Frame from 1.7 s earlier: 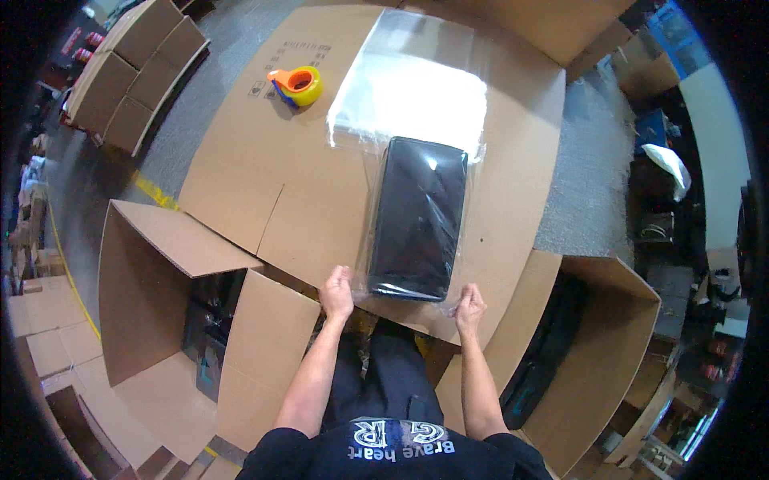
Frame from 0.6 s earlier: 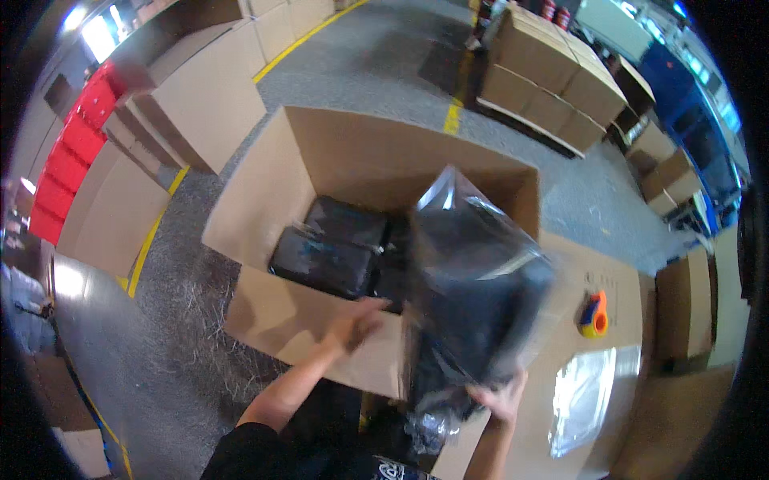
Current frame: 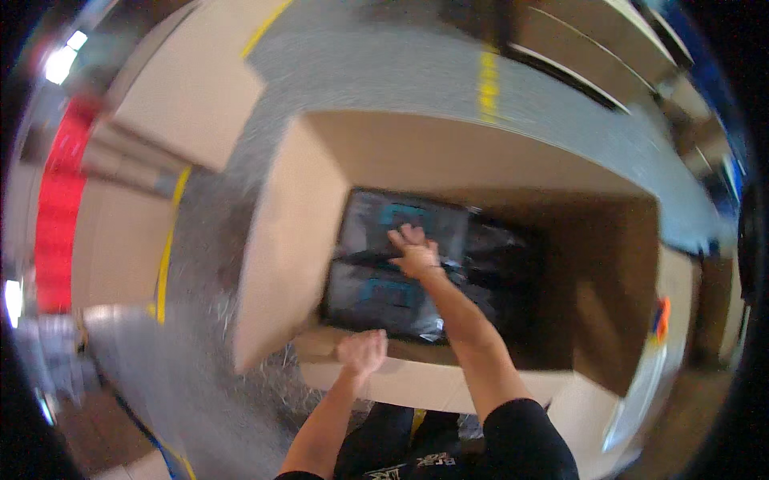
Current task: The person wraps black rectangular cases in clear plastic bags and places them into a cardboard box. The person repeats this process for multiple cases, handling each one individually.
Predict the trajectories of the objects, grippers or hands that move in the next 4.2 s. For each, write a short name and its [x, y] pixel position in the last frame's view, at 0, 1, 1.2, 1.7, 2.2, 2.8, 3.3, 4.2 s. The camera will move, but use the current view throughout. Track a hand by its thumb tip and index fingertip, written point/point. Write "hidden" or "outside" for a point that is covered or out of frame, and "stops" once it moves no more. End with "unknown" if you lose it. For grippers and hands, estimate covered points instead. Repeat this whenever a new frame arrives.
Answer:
black case in clear plastic bag: [402, 228] hidden hidden hidden [460, 279] stops
black case with teal handle: hidden outside outside outside [557, 455] [541, 455] [547, 469] [544, 477]
clear plastic bag: hidden hidden hidden hidden hidden [640, 388] [636, 386] [622, 402]
left hand: [379, 335]/[374, 341] [457, 421]/[447, 412] [470, 444]/[465, 435] outside [574, 423]/[566, 425] [541, 438]/[534, 433] [557, 447]/[549, 439] [558, 457]/[549, 448]
right hand: [394, 262]/[392, 235] outside outside outside [572, 479]/[580, 474] [614, 400]/[615, 398] [602, 400]/[605, 397] [590, 426]/[603, 417]

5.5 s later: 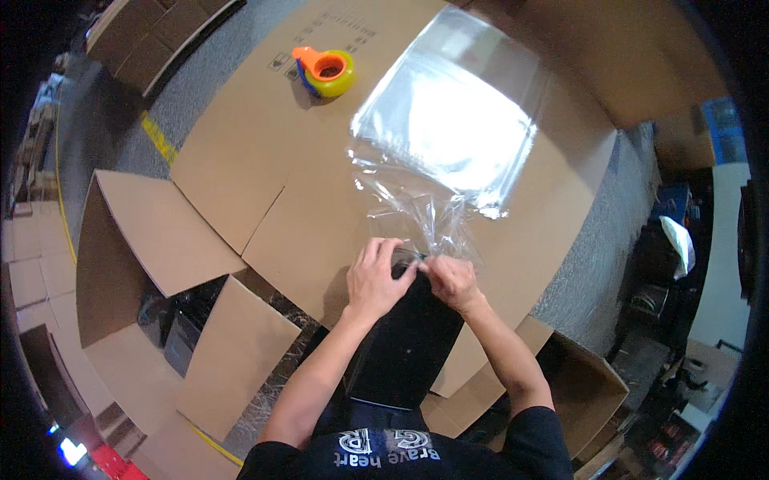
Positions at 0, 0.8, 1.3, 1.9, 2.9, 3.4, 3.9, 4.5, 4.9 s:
black case with teal handle: [404, 334] [409, 330] [409, 330] [420, 322] [425, 311] [419, 318] stops
clear plastic bag: [427, 204] [399, 225] [408, 264] [419, 296] [432, 302] [416, 325] [408, 330] [407, 326] [414, 311]
left hand: [407, 262]/[396, 251] [353, 280]/[348, 273] [346, 330]/[345, 329] [345, 368]/[347, 338] [408, 331]/[381, 283] [324, 375]/[321, 374] [310, 371]/[309, 372] [284, 357]/[293, 353] [324, 373]/[341, 367]
right hand: [423, 266]/[429, 268] [458, 284]/[465, 275] [441, 350]/[439, 352] [424, 382]/[433, 364] [466, 312]/[454, 305] [365, 404]/[367, 400] [308, 384]/[313, 382] [424, 454]/[438, 439] [398, 411]/[393, 402]

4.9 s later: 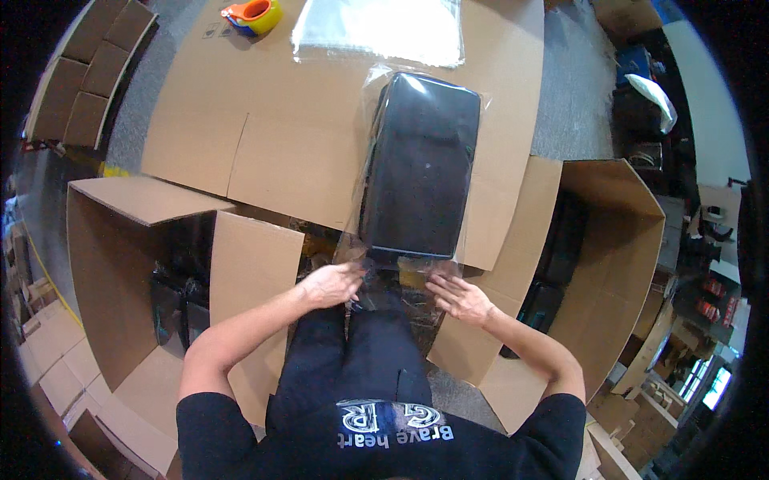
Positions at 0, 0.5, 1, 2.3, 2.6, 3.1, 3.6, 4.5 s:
black case with teal handle: [421, 168] [419, 169] [417, 173] [227, 242] [223, 248] [224, 249] hidden hidden
clear plastic bag: [416, 182] [415, 173] [414, 173] [233, 241] [227, 248] [228, 246] hidden hidden
left hand: [350, 291]/[366, 277] [328, 243]/[337, 246] [356, 222]/[338, 226] [230, 336]/[238, 339] [226, 338]/[233, 343] [228, 339]/[235, 342] [267, 262]/[266, 253] [412, 230]/[403, 230]
right hand: [445, 307]/[436, 298] [479, 269]/[466, 269] [443, 251]/[439, 258] [254, 236]/[217, 236] [249, 238]/[221, 241] [245, 265]/[234, 255] [509, 291]/[511, 287] [545, 255]/[575, 258]

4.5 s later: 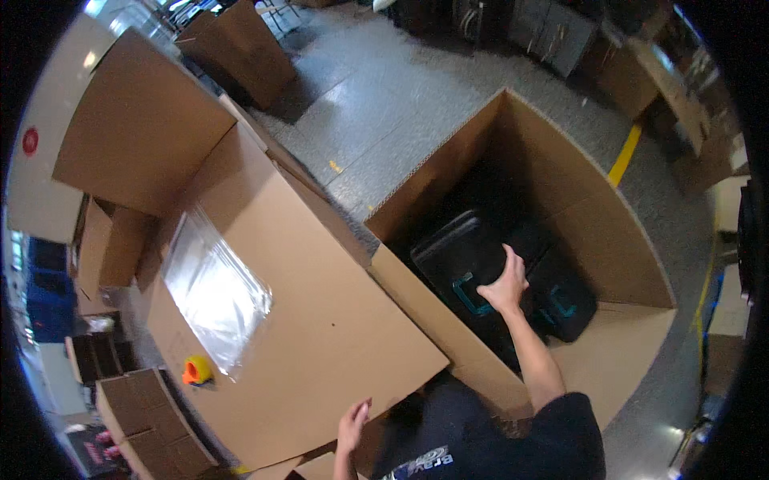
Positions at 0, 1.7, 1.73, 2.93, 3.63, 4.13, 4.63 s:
black case with teal handle: [466, 266] [368, 439] [368, 439] [335, 398] [333, 398] [333, 398] [350, 383]
clear plastic bag: hidden [265, 331] [265, 331] [249, 345] [269, 352] [297, 342] [358, 353]
left hand: [365, 409]/[370, 404] [366, 470]/[372, 455] [366, 470]/[372, 455] [303, 403]/[303, 404] [305, 411]/[304, 418] [326, 406]/[328, 401] [395, 430]/[396, 422]
right hand: [481, 287]/[509, 247] [311, 354]/[298, 352] [310, 355]/[299, 351] [279, 365]/[279, 361] [320, 342]/[313, 344] [364, 339]/[363, 339] [444, 374]/[445, 376]

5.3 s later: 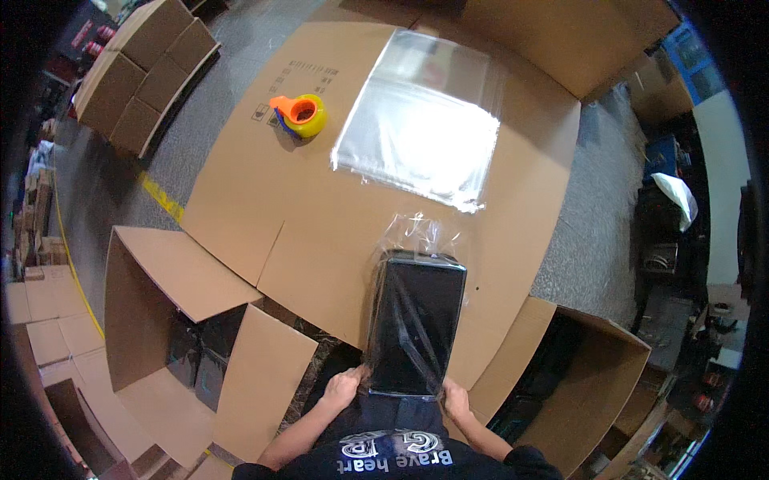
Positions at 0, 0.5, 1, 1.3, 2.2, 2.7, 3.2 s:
black case with teal handle: [416, 324] [422, 299] [422, 299] [422, 299] [422, 299] [422, 299] [424, 291]
clear plastic bag: [416, 306] [426, 301] [416, 311] [417, 311] [414, 300] [417, 311] [421, 289]
left hand: [360, 380]/[364, 367] [359, 377]/[369, 365] [334, 374]/[329, 375] [336, 374]/[332, 377] [346, 373]/[360, 366] [344, 362]/[344, 356] [363, 329]/[358, 338]
right hand: [443, 393]/[436, 377] [444, 396]/[443, 391] [335, 389]/[340, 384] [342, 390]/[347, 388] [417, 393]/[413, 385] [463, 392]/[455, 386] [443, 348]/[443, 351]

